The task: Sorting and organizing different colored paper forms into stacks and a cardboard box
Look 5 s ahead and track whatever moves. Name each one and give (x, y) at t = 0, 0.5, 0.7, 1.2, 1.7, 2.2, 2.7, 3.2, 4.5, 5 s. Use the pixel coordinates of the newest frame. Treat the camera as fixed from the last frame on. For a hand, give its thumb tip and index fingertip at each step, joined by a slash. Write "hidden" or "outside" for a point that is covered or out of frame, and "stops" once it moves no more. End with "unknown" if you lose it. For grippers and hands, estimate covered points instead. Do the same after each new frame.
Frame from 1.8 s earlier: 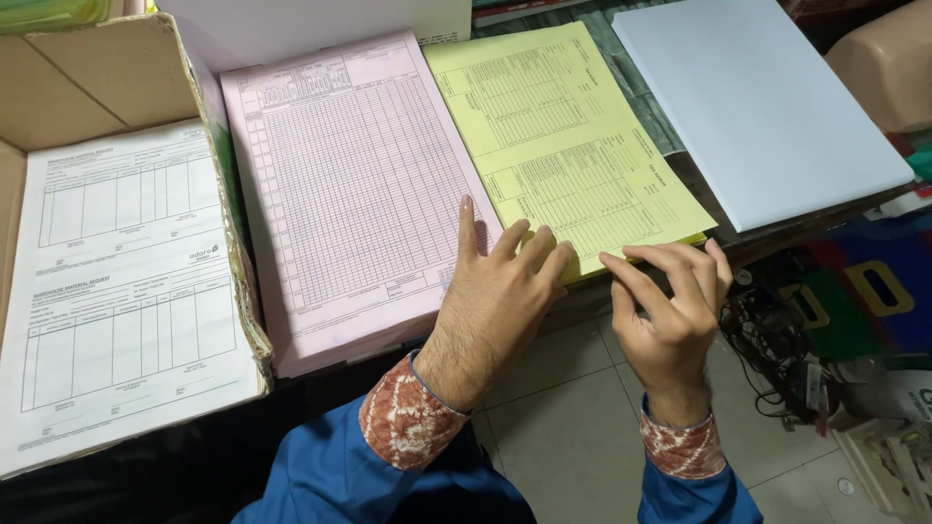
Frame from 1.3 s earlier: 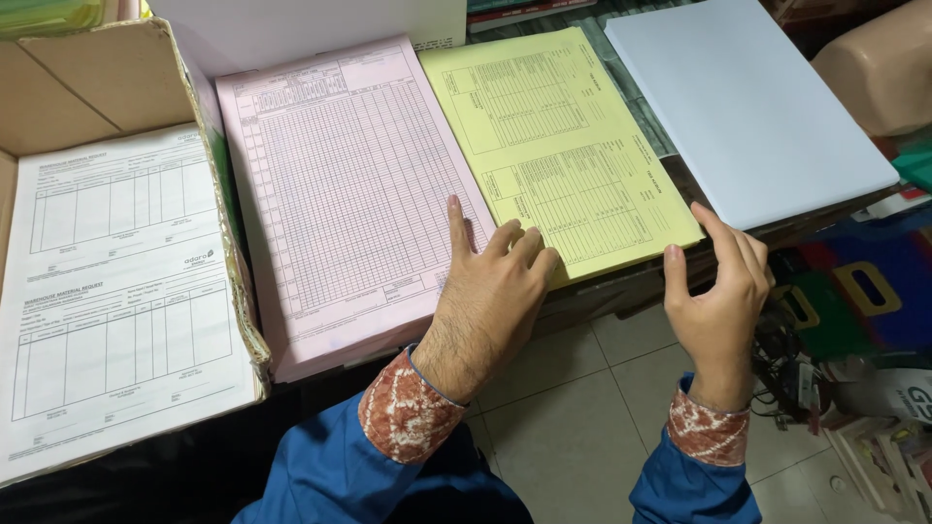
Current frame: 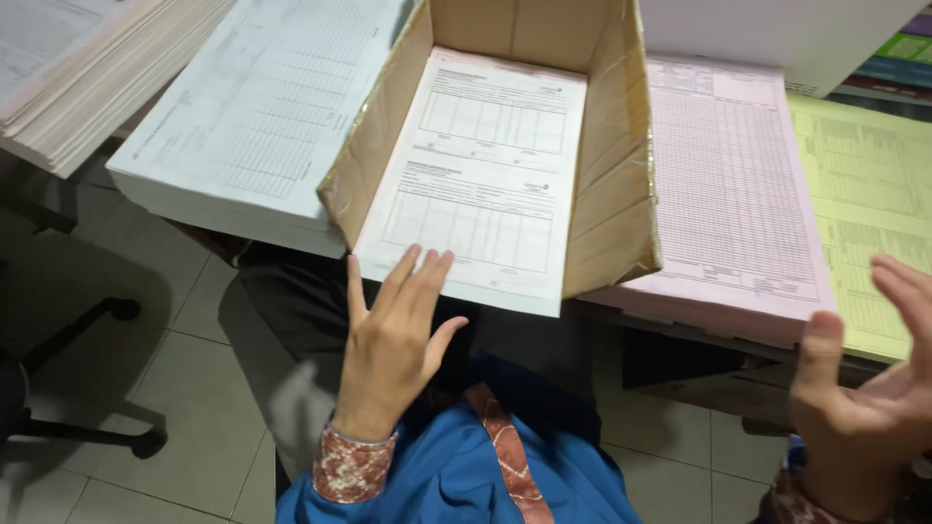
white material request form: (481, 172) (456, 180) (445, 159) (172, 35) (257, 80) (277, 97) (280, 100) (280, 83) stops
pink form with sections and boxes: hidden (425, 144) (425, 144) (425, 144) (425, 144) (425, 144) (425, 144) (425, 144) (466, 158) (673, 176)
left hand: (458, 317)/(446, 252) (436, 260)/(440, 258) (395, 232)/(401, 253) (93, 75)/(108, 97) (177, 168)/(198, 149) (127, 129)/(96, 93) (123, 119)/(110, 101) (375, 240)/(404, 191) (420, 264)/(431, 245) (601, 295)/(631, 282)
right hand: (799, 301)/(843, 271) (510, 304)/(498, 280) (492, 292)/(482, 286) (348, 173)/(337, 146) (359, 76)/(350, 56) outside (360, 1)/outside (404, 7)/outside (557, 244)/(528, 220) (782, 241)/(782, 201)

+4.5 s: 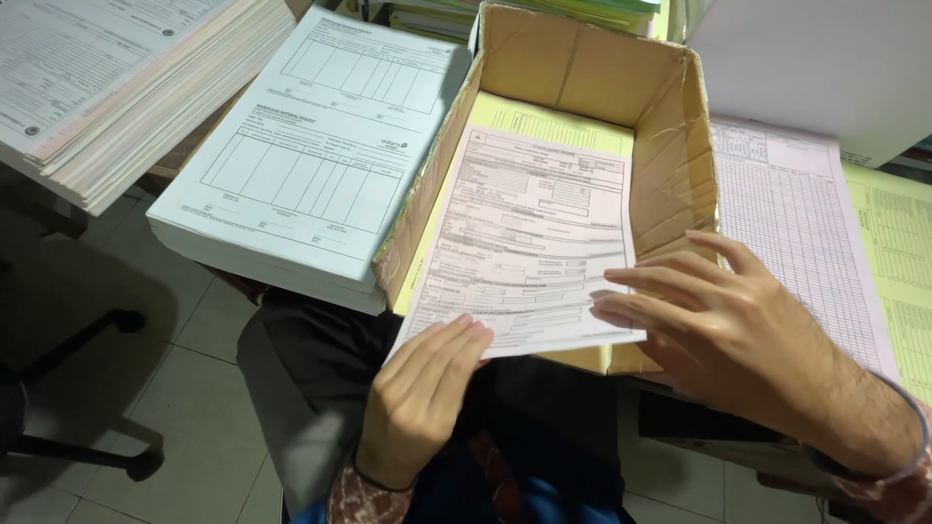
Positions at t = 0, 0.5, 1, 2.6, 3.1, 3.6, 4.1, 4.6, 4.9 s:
pink form with sections and boxes: (532, 240) (769, 289) (872, 285) (796, 243) (796, 243) (796, 243) (796, 243) (796, 243) (829, 247)
left hand: (480, 355)/(491, 333) (712, 442)/(738, 420) (859, 420)/(857, 403) unknown
right hand: (623, 335)/(594, 308) (881, 361)/(892, 326) outside (818, 406)/(833, 391) (533, 366)/(511, 343) (855, 367)/(878, 325) outside outside outside

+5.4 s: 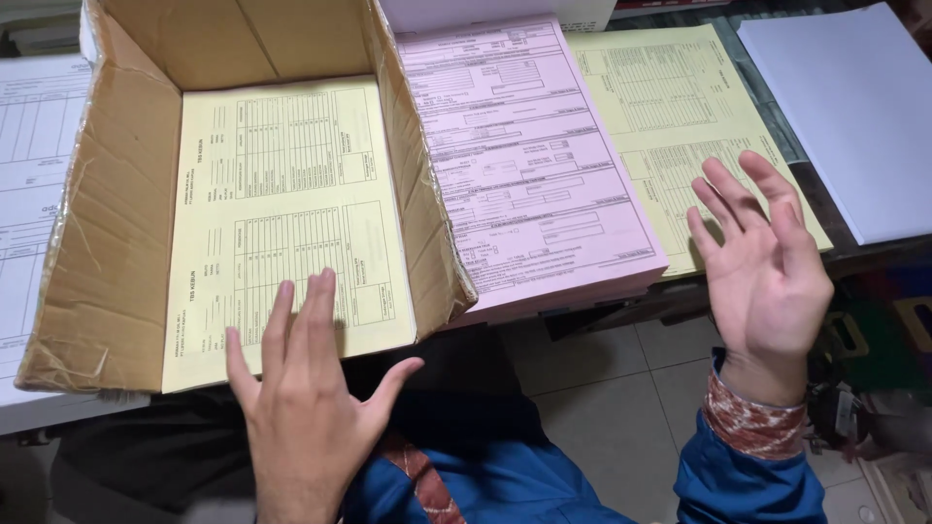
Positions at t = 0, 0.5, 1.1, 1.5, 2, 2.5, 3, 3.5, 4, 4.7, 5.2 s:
yellow form with two tables: (284, 218) (282, 227) (300, 276) (479, 322) (693, 251) (740, 228) (771, 221) (715, 143) (700, 144) (680, 150) (677, 135)
left hand: (423, 364)/(331, 275) (313, 370)/(330, 340) (255, 434)/(289, 389) outside/(545, 523) (608, 335)/(600, 335) (767, 282)/(764, 278) (734, 261)/(809, 226) (767, 255)/(768, 260) (717, 245)/(723, 264) (653, 255)/(674, 270) (778, 308)/(781, 299)
right hand: (781, 205)/(743, 158) (617, 286)/(619, 231) (476, 263)/(478, 201) (551, 214)/(571, 213) (882, 265)/(882, 289) outside/(928, 329) (915, 314)/(891, 311) (772, 236)/(764, 233) (844, 245)/(863, 218) (830, 252)/(853, 235) (830, 256)/(858, 231)

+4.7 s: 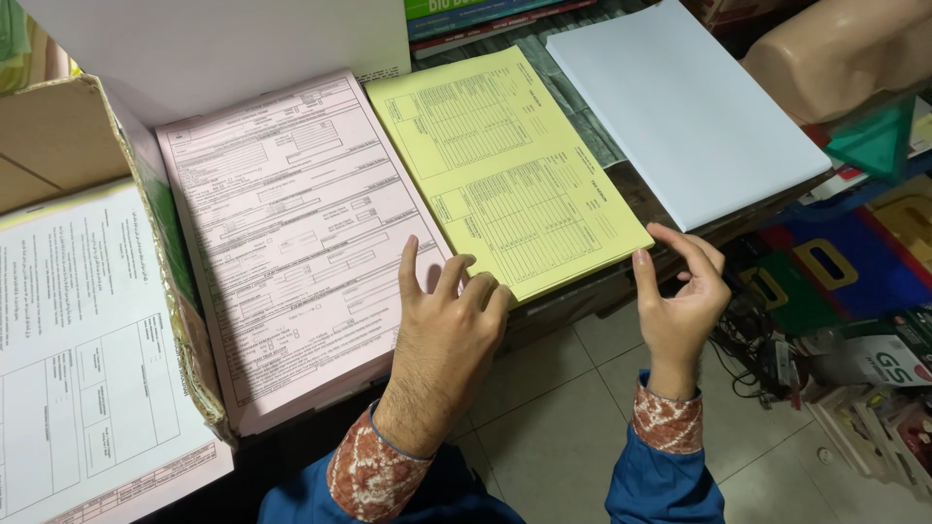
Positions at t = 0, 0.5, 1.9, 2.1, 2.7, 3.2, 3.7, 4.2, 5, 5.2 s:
yellow form with two tables: (502, 172) (502, 153) stops
white sheet with paragraphs and a table: (84, 349) (84, 349) outside outside outside outside outside outside outside outside
left hand: (469, 292)/(487, 305) (508, 355)/(511, 344) outside outside outside outside outside outside outside outside
right hand: (640, 249)/(655, 229) (645, 251)/(660, 224) outside outside unknown

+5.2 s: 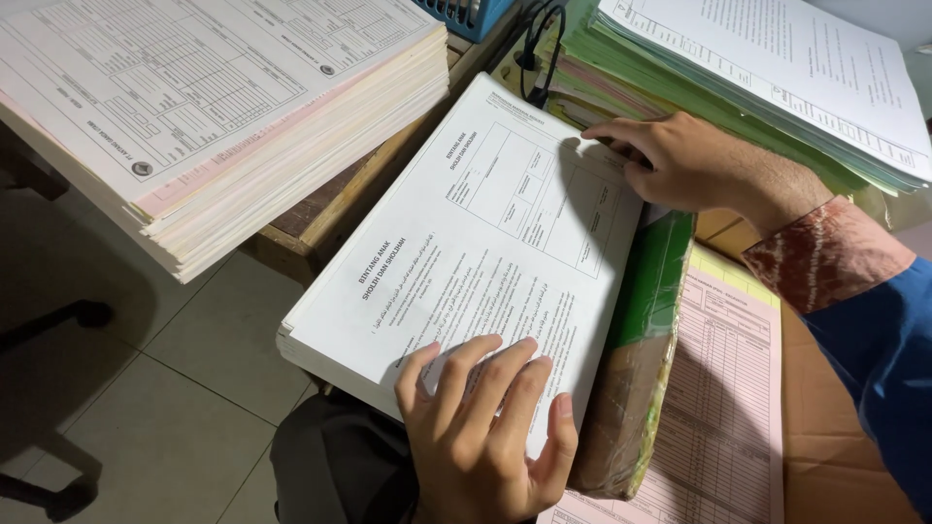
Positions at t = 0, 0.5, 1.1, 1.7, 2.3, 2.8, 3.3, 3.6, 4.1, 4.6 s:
pink checklist form: (714, 408) (714, 408) (719, 459) outside outside outside outside stops
yellow lined receipt form: (735, 277) (735, 277) (735, 277) (735, 277) (735, 277) (735, 277) (735, 277) (668, 375) outside outside
left hand: (560, 396)/(545, 372) (573, 401)/(552, 378) outside outside outside outside outside outside outside outside
right hand: (631, 162)/(586, 137) (633, 149)/(600, 88) outside outside outside outside outside outside outside outside

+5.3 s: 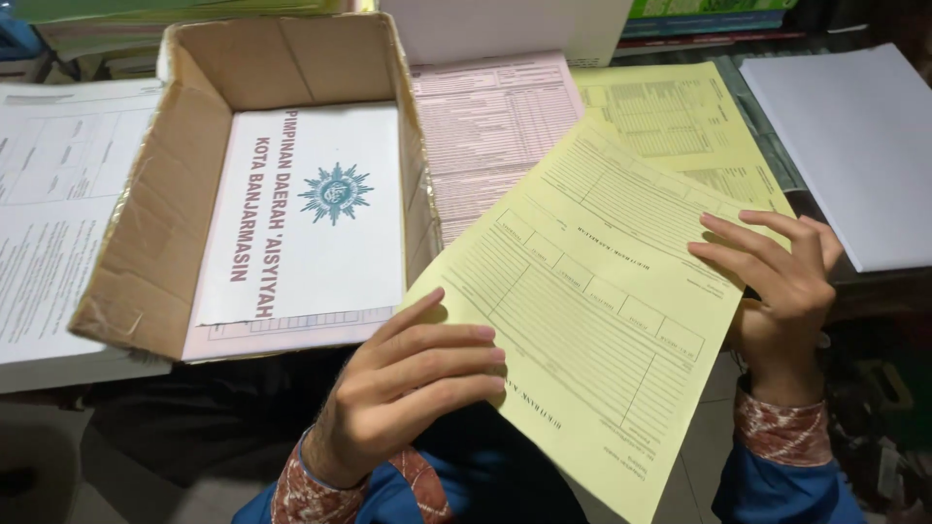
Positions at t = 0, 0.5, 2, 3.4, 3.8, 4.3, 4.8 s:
yellow lined receipt form: (590, 284) (753, 272) (699, 189) (678, 170) stops
white sheet with teal emblem and red lettering: (309, 211) (309, 211) (309, 211) (309, 211) (309, 211) (320, 252) (332, 332)
left hand: (470, 385)/(504, 381) (592, 253)/(624, 207) (678, 285)/(683, 302) (665, 337)/(676, 327) (394, 336)/(331, 263) (287, 373)/(293, 354) outside/(322, 470)
right hand: (697, 257)/(692, 250) outside (796, 301)/(809, 258) (796, 276)/(799, 247) (827, 285)/(819, 282) (617, 361)/(648, 350) (379, 367)/(370, 383)

